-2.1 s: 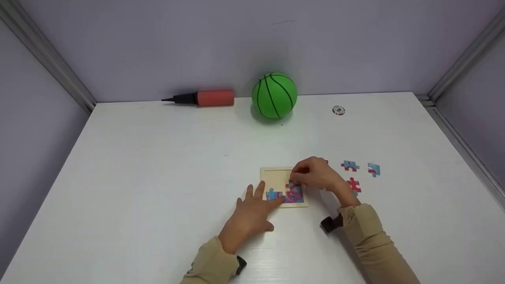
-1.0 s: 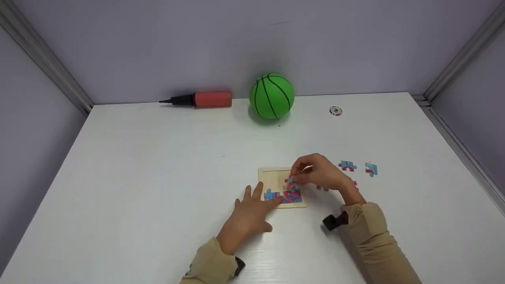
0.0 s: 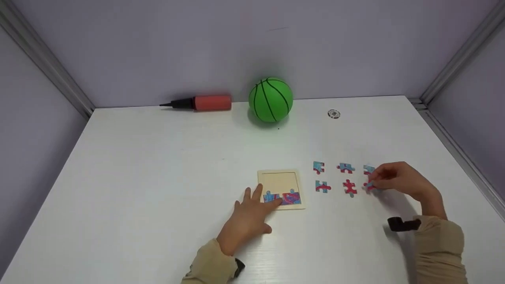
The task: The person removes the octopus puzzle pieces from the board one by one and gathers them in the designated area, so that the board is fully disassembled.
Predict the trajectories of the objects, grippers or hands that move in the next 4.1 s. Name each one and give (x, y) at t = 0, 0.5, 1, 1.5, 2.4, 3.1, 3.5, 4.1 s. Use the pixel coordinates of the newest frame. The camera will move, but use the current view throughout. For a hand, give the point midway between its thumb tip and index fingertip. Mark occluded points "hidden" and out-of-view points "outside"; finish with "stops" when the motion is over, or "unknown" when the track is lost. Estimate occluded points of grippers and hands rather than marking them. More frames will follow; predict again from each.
blue and purple puzzle corner piece: (269, 197) (269, 197) (269, 197) (269, 197) (269, 197) (268, 202) (269, 196) (288, 181)
right hand: (368, 180) (371, 182) (370, 183) (349, 163) (267, 185) (267, 193) (270, 186) (291, 173)

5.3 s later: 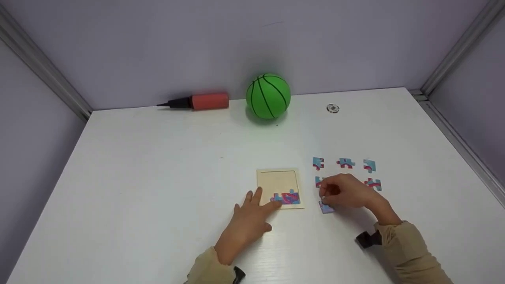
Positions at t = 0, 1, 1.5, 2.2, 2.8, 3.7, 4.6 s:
purple and pink puzzle edge piece: (282, 199) (282, 199) (281, 199) (279, 200) (284, 189) (335, 195) (357, 207)
left hand: (276, 213) (294, 215) unknown
right hand: (322, 198) (300, 188) (273, 187) (274, 193) (280, 181) (327, 187) (349, 201)

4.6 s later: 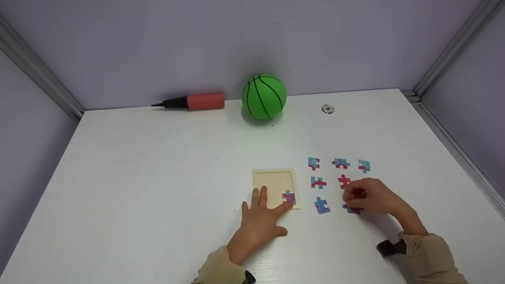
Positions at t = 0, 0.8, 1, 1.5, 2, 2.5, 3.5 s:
pink and purple puzzle corner piece: (289, 197) (289, 197) (289, 197) (289, 198) (289, 197) (295, 197) (375, 211)
left hand: (290, 216) (278, 213) (274, 212) stops
right hand: (345, 201) (303, 189) (289, 189) (288, 195) (289, 194) (297, 190) (373, 202)

